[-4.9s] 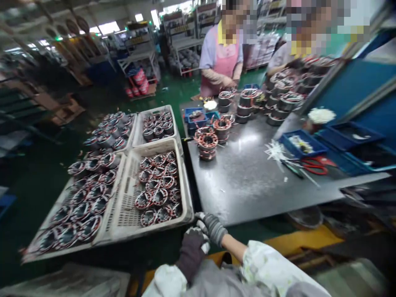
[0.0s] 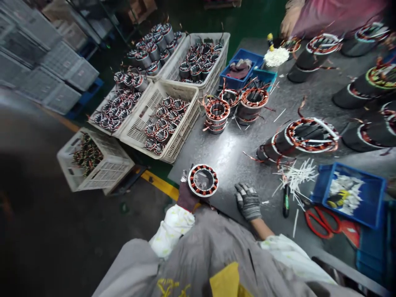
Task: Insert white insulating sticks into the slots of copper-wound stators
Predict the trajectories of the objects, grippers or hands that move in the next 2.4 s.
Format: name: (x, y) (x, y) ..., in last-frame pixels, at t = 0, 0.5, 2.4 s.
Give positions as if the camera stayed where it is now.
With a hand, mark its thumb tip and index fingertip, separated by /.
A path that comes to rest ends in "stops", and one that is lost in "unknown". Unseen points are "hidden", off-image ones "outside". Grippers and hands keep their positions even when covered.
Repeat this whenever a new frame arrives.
copper-wound stator: (203, 181) (211, 169) (214, 169)
green and black hand tool: (286, 200) (286, 200) (215, 174)
left hand: (193, 168)/(207, 172) (221, 177)/(218, 173) (205, 187)/(204, 190)
right hand: (238, 194)/(235, 186) (297, 204)/(301, 207) (211, 173)/(211, 172)

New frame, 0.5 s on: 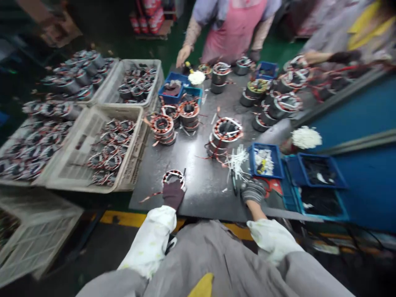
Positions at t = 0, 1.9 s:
green and black hand tool: (235, 183) (178, 185)
left hand: (185, 185)/(182, 183) (165, 202)/(168, 205)
right hand: (246, 184)/(249, 185) (174, 185)/(174, 184)

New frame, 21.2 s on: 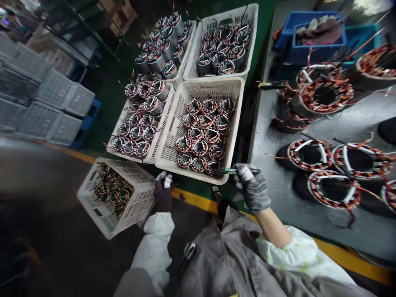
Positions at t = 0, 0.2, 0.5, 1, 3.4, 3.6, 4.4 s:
green and black hand tool: hidden (210, 155) (207, 139) hidden hidden hidden hidden
left hand: (166, 178)/(163, 174) (165, 151)/(164, 149) (174, 135)/(175, 133) (175, 132)/(176, 129) unknown

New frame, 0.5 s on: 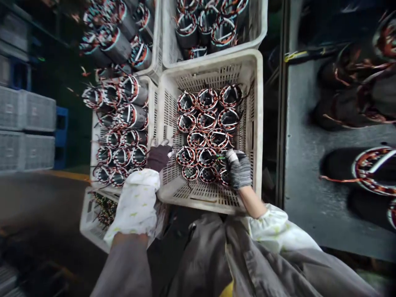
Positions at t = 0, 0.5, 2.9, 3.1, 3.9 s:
right hand: (228, 149)/(226, 155) (207, 157)/(208, 159) (221, 137)/(221, 139) (217, 138)/(218, 139) (196, 142)/(197, 143)

